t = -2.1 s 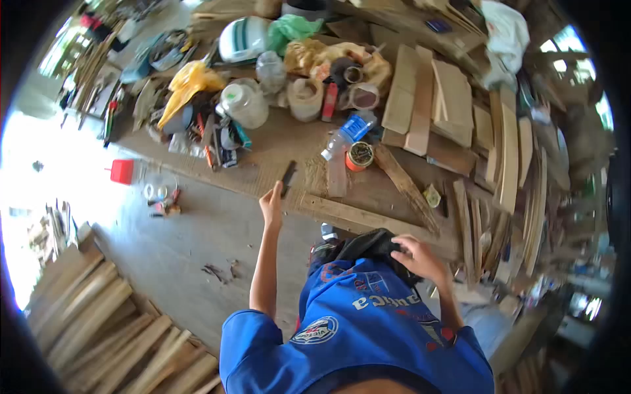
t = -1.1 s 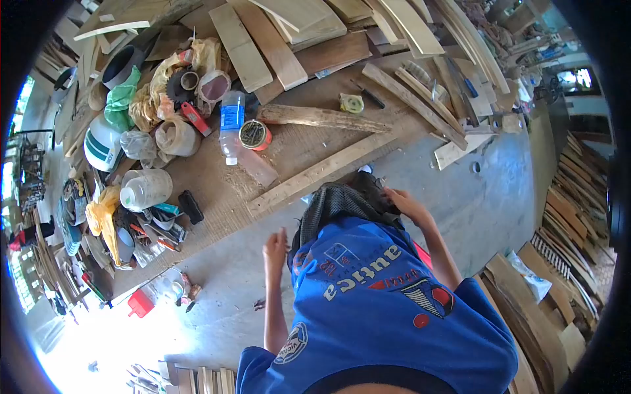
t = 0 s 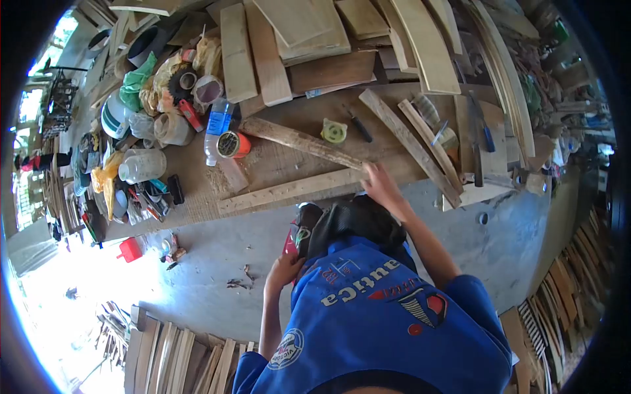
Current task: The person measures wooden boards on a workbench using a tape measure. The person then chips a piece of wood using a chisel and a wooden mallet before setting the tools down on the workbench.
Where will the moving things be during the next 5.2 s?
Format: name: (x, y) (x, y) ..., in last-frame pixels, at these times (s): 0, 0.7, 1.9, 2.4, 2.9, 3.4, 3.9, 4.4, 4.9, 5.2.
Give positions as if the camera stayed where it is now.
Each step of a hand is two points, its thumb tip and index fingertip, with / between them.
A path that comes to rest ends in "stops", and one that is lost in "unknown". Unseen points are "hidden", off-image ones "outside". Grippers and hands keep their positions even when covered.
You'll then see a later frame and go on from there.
yellow and clear tape measure: (334, 131) (334, 131) (414, 186) (407, 205) (409, 211) (411, 217) (412, 223) (399, 217) stops
left hand: (303, 260)/(298, 261) (308, 240)/(302, 243) (429, 205)/(417, 175) (396, 210)/(394, 199) unknown
right hand: (362, 180)/(365, 165) (396, 222)/(398, 218) (421, 214)/(433, 173) (418, 222)/(414, 194) (402, 239)/(397, 215) (400, 234)/(393, 209) stops

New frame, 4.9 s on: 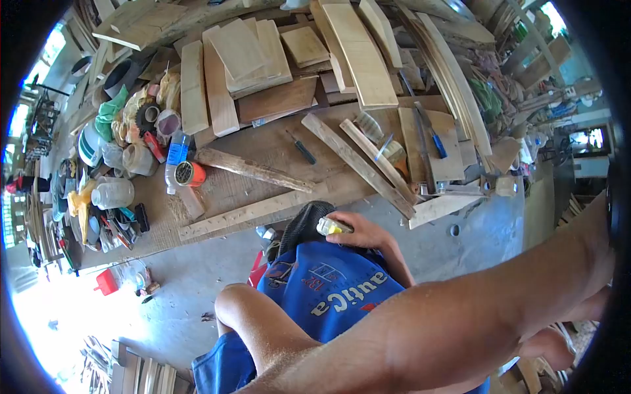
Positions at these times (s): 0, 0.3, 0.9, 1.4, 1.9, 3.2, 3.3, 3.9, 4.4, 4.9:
yellow and clear tape measure: (332, 228) (331, 228) (331, 229) (311, 235) (265, 246) (255, 259) (250, 267) (259, 255) (250, 275) (249, 249)
left hand: (142, 231)/(397, 87) (160, 204)/(392, 63) (210, 227)/(379, 108) (297, 230)/(293, 218) (257, 253)/(255, 250) (254, 271)/(249, 271) (252, 278)/(247, 280) (252, 270)/(248, 268) (246, 282)/(243, 280) (215, 268)/(213, 265)
right hand: (326, 240)/(323, 220) (329, 243)/(326, 223) (328, 244)/(324, 222) (311, 246)/(301, 213) (265, 258)/(258, 242) (323, 247)/(326, 248) (324, 254)/(327, 254) (264, 267)/(251, 247) (262, 260)/(249, 238) (248, 251)/(250, 239)

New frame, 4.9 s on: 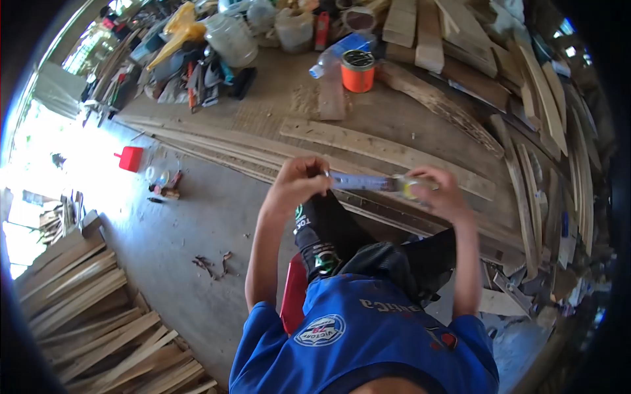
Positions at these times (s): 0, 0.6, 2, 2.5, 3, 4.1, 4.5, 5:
yellow and clear tape measure: (415, 187) (514, 190) (508, 190) (515, 190) (445, 293) (448, 229) (455, 198) (453, 199)
left hand: (329, 182)/(327, 177) (281, 121)/(279, 120) (279, 123)/(278, 122) (270, 113)/(271, 112) (314, 75)/(315, 66) (460, 170)/(459, 167) stops
right hand: (413, 189)/(410, 180) (514, 183)/(515, 188) (500, 185)/(514, 180) (509, 187)/(512, 185) (421, 306)/(415, 274) (458, 222)/(444, 224) (468, 189)/(449, 196) (462, 191)/(449, 196)

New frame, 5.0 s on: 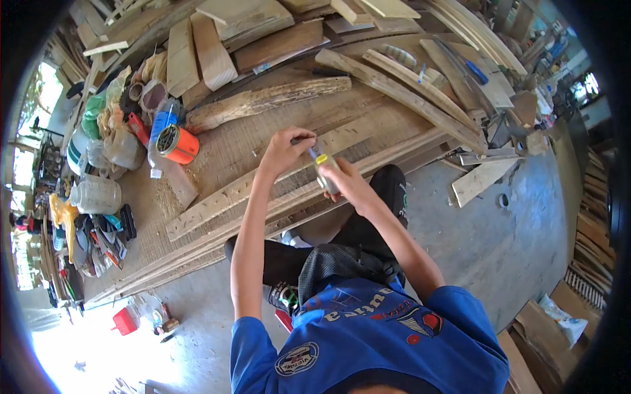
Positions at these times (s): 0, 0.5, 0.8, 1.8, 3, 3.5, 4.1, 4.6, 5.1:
yellow and clear tape measure: (327, 173) (355, 247) (366, 260) (349, 251) hidden (334, 241) (315, 216) (293, 186) (290, 182)
left hand: (312, 142)/(312, 138) (233, 245)/(231, 235) (205, 276)/(200, 267) (252, 185)/(244, 175) (276, 177)/(278, 159) unknown
right hand: (321, 165)/(322, 174) (366, 263)/(335, 235) (383, 259)/(353, 252) (348, 246)/(337, 235) unknown

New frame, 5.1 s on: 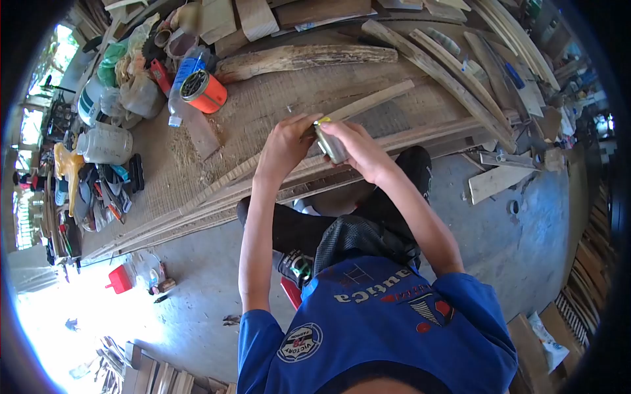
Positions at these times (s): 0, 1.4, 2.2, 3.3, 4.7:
yellow and clear tape measure: (330, 141) (368, 226) (449, 219) (452, 49) (449, 117)
left hand: (314, 136)/(322, 116) (341, 228)/(337, 225) (120, 166)/(123, 164) (216, 159)/(214, 158) (216, 159)/(214, 157)
right hand: (326, 124)/(321, 135) (376, 250)/(340, 198) (453, 225)/(431, 211) (439, 14)/(435, 43) (444, 93)/(426, 93)

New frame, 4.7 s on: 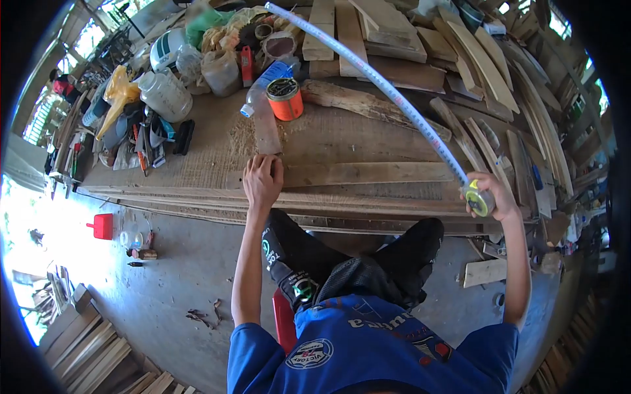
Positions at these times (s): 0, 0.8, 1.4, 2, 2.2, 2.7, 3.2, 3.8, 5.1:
yellow and clear tape measure: (478, 198) (406, 281) (392, 254) (407, 235) (426, 149) (355, 66) (353, 59) (354, 55) (306, 37)
left hand: (278, 162)/(276, 159) (351, 163)/(360, 167) (383, 222)/(385, 220) (357, 208)/(355, 198) (319, 169)/(314, 159) (301, 168)/(298, 163) stops
right hand: (481, 178)/(466, 174) (410, 282)/(394, 258) (392, 251)/(385, 233) (402, 245)/(397, 219) (426, 163)/(421, 139) (366, 68)/(364, 53) (347, 62)/(359, 59) (350, 60)/(358, 56) (311, 56)/(316, 47)

